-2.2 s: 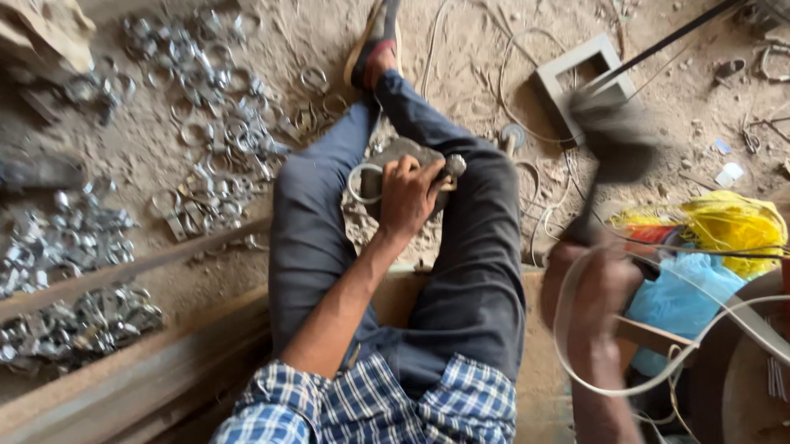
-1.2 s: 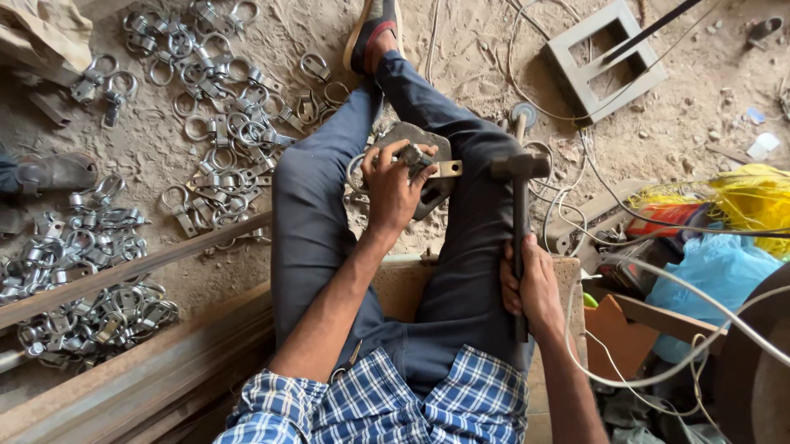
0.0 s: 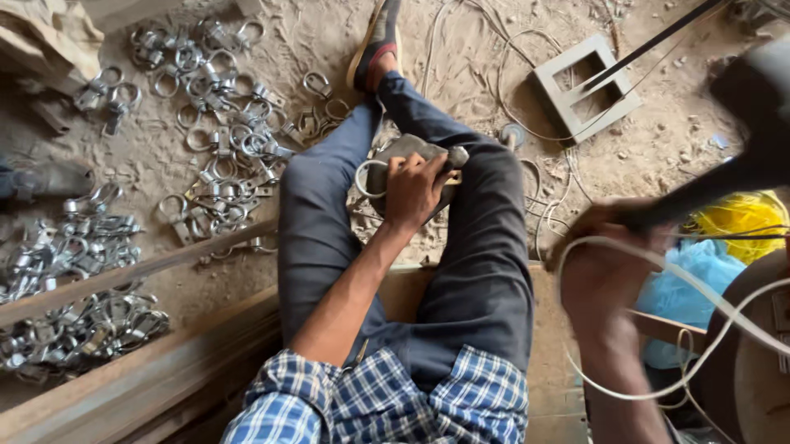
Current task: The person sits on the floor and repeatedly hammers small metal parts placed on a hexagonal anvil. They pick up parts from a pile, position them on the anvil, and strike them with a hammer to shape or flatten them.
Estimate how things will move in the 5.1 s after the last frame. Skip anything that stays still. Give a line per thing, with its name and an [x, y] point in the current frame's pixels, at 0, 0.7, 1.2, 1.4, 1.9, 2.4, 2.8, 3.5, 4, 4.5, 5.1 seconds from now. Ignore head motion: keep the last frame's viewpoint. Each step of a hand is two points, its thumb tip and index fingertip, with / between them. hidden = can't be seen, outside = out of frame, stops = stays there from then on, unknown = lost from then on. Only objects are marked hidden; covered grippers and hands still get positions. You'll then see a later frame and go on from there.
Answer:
hammer: [722, 173] [514, 205] [517, 196] [520, 195] [512, 194] [549, 178] [523, 216] [525, 217] [523, 217] [594, 138] [562, 135]
steel punch: [454, 159] [424, 170] [424, 166] [425, 166] [452, 165] [460, 161] [442, 184] hidden hidden hidden hidden
metal ring clamp: [374, 178] [375, 173] [375, 172] [377, 170] [377, 172] [385, 168] [396, 170] [396, 170] [397, 195] [400, 201] [404, 194]
flat metal strip with hole: [453, 178] [453, 178] [453, 178] [453, 178] [453, 178] [453, 178] [453, 178] [453, 178] [436, 163] stops
left hand: [453, 174]/[446, 158] [449, 179]/[445, 165] [452, 172]/[443, 165] [454, 173]/[445, 164] [457, 176]/[448, 159] [460, 173]/[455, 155] [452, 194]/[439, 178] [402, 237]/[398, 240] [374, 196]/[376, 196] [374, 205]/[376, 208] [377, 199]/[374, 200]
right hand: [600, 217]/[602, 215] [529, 226]/[507, 248] [531, 218]/[509, 241] [534, 217]/[511, 241] [517, 221]/[503, 245] [533, 218]/[537, 228] [534, 247]/[514, 268] [528, 245]/[517, 269] [524, 251]/[517, 274] [520, 221]/[510, 229] [537, 199]/[521, 216]

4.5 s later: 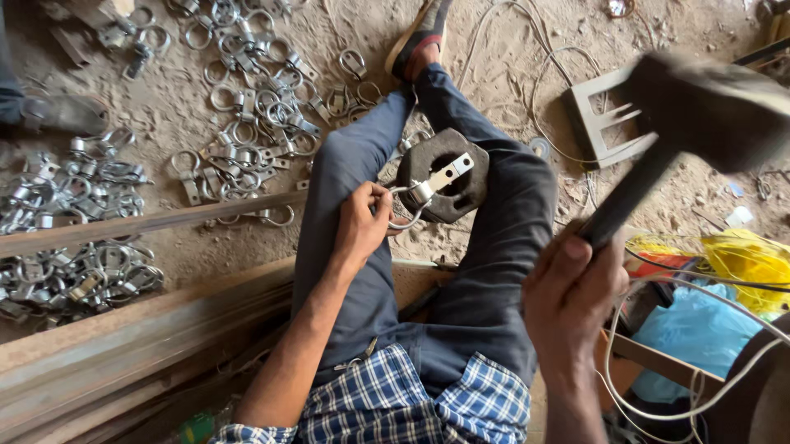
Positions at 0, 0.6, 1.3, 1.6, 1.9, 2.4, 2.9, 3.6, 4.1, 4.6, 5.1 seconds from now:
hammer: [654, 166] [619, 158] [517, 218] [508, 211] [508, 212] [507, 210] [509, 210] [511, 208] [511, 210] [505, 212] [498, 216]
left hand: [391, 194]/[392, 198] [394, 189]/[390, 190] [407, 192]/[392, 178] [419, 218]/[419, 182] [427, 211]/[412, 186] [430, 210]/[405, 180] [406, 199]/[400, 178] [385, 195]/[393, 205] [379, 188]/[388, 201] [344, 187]/[303, 203] [339, 196]/[306, 194]
right hand: [556, 240]/[539, 246] [577, 220]/[554, 234] [520, 245]/[510, 257] [514, 236]/[506, 251] [514, 237]/[504, 250] [517, 236]/[504, 250] [517, 234]/[505, 248] [519, 234]/[507, 246] [519, 235]/[506, 246] [514, 238]/[498, 250] [506, 244]/[495, 256]

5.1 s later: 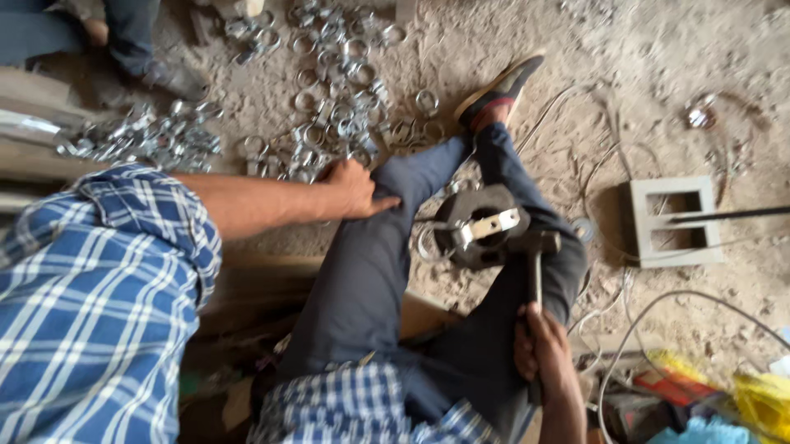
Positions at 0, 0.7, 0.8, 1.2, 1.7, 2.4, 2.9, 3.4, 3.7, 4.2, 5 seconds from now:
hammer: [536, 277] [543, 277] [543, 276] [540, 279] [537, 279] [544, 280] [547, 279] [543, 278] [545, 271] [592, 253] [590, 241]
metal ring clamp: [457, 234] [457, 234] [457, 234] [457, 234] [457, 234] [457, 234] [457, 234] [457, 234] [467, 228] [473, 240] [476, 242]
flat metal strip with hole: [507, 218] [507, 218] [507, 218] [507, 218] [507, 218] [507, 218] [507, 218] [507, 218] [517, 211] [521, 225] [525, 226]
left hand: [390, 207]/[360, 196] [452, 221]/[410, 223] [442, 221]/[389, 233] [448, 223]/[398, 249] [439, 216]/[392, 209] [399, 417]/[401, 368] [419, 387]/[411, 367] [437, 378]/[427, 360] [462, 265]/[454, 224] [454, 270]/[445, 262] [459, 270]/[446, 266]
right hand: [535, 308]/[519, 315] [545, 307]/[526, 313] [546, 309]/[527, 318] [543, 309]/[523, 318] [538, 307]/[519, 316] [546, 308]/[527, 317] [548, 306]/[530, 317] [544, 304]/[525, 315] [544, 300]/[524, 311] [563, 298]/[544, 311] [551, 284]/[548, 269]

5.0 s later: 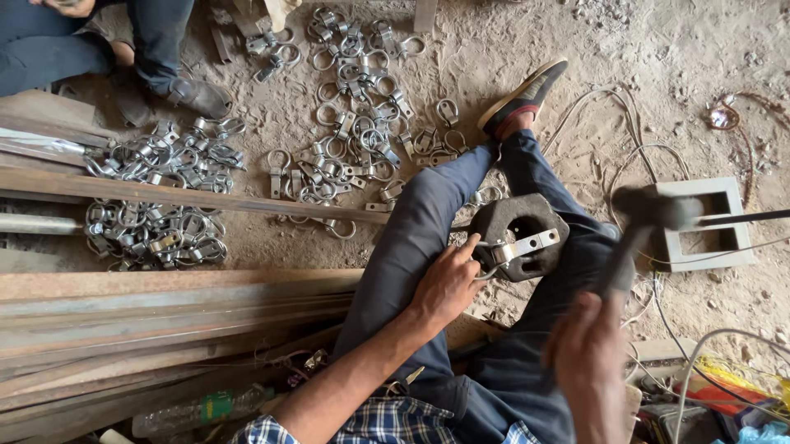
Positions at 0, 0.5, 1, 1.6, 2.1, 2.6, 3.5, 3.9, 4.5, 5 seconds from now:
hammer: [623, 253] [662, 243] [547, 266] [582, 305] [736, 280] [612, 261] [559, 278] [524, 268] stops
metal ring clamp: [499, 254] [503, 251] [486, 249] [496, 259] [487, 260] [489, 258] [482, 234] [481, 232] [517, 302] [516, 305]
flat metal strip with hole: [547, 237] [547, 235] [544, 232] [540, 230] [536, 231] [535, 229] [514, 191] [501, 165] [552, 298] [549, 305]
left hand: [484, 283]/[471, 279] [485, 283]/[475, 277] [476, 278]/[466, 266] [474, 258]/[479, 265] [466, 257]/[470, 271] [465, 256]/[470, 271] [473, 246]/[492, 232] [469, 231]/[482, 214] [509, 310]/[508, 302] [512, 312]/[499, 305]
right hand: [587, 297]/[581, 281] [645, 291]/[612, 300] [563, 290]/[540, 309] [570, 335]/[557, 355] [678, 336]/[632, 330] [607, 309]/[576, 318] [540, 305]/[533, 322] [515, 297]/[520, 293] [553, 294]/[558, 267] [542, 311]/[547, 298]

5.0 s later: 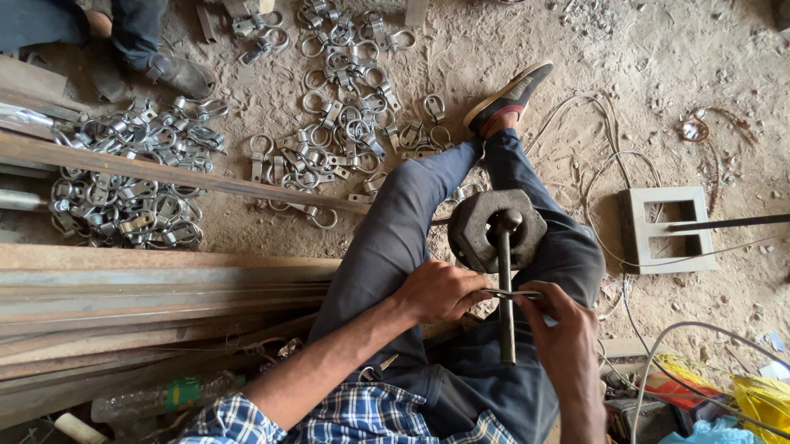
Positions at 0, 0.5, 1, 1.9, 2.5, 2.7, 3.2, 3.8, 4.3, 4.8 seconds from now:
metal ring clamp: [496, 294] [493, 295] [491, 305] [487, 291] [490, 299] [486, 302] [468, 274] [427, 250] [420, 253] [430, 267]
flat metal strip with hole: [528, 295] [524, 297] [505, 306] [517, 292] [511, 297] [506, 300] [534, 304] [678, 411] outside hidden
left hand: [492, 299]/[480, 293] [491, 302]/[472, 298] [493, 295]/[477, 305] [497, 285]/[474, 299] [494, 290]/[474, 298] [493, 291]/[473, 300] [467, 258]/[463, 287] [425, 203]/[429, 239] [424, 206]/[423, 239] [435, 224]/[436, 259]
right hand: [522, 299]/[527, 286] [513, 299]/[520, 291] [517, 291]/[513, 330] [500, 277]/[509, 302] [530, 276]/[518, 317] [520, 282]/[517, 321] [557, 278]/[534, 322] outside outside outside

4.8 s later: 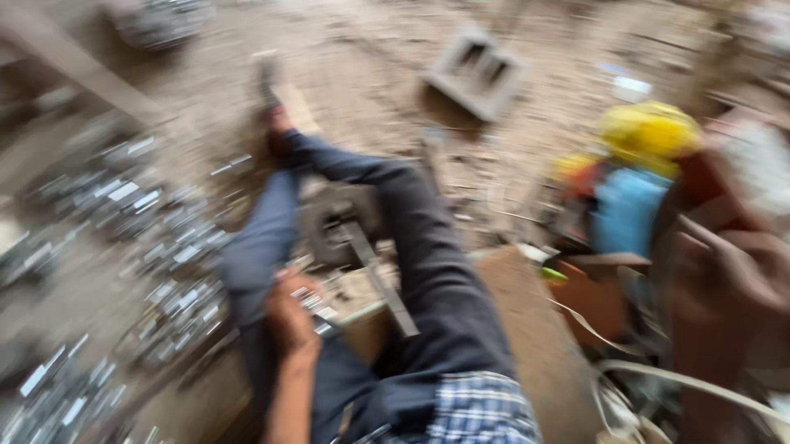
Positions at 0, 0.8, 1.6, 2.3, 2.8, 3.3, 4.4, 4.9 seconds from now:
hammer: [370, 265] [370, 265] [360, 239] [351, 249] [361, 244] [395, 299] [379, 254] [379, 254]
metal ring clamp: [311, 306] [307, 299] [307, 280] hidden hidden hidden hidden hidden
hexagonal anvil: [338, 226] [338, 226] [338, 226] [338, 226] [348, 240] [361, 257] [354, 235] [358, 241]
metal ring clamp: hidden hidden hidden hidden [316, 211] [316, 211] [316, 211] [329, 226]
left hand: [279, 275]/[312, 293] [256, 279]/[305, 259] [306, 273]/[297, 262] [321, 247]/[279, 236] [341, 257]/[307, 247] [346, 257]/[302, 247] [348, 247]/[313, 236] [353, 258]/[314, 250]
right hand: [670, 235]/[678, 219] [397, 299]/[393, 274] [367, 298]/[366, 248] [370, 286]/[361, 240] [383, 278]/[369, 239] [408, 317]/[427, 269] [356, 179]/[338, 174] [354, 213]/[340, 210]

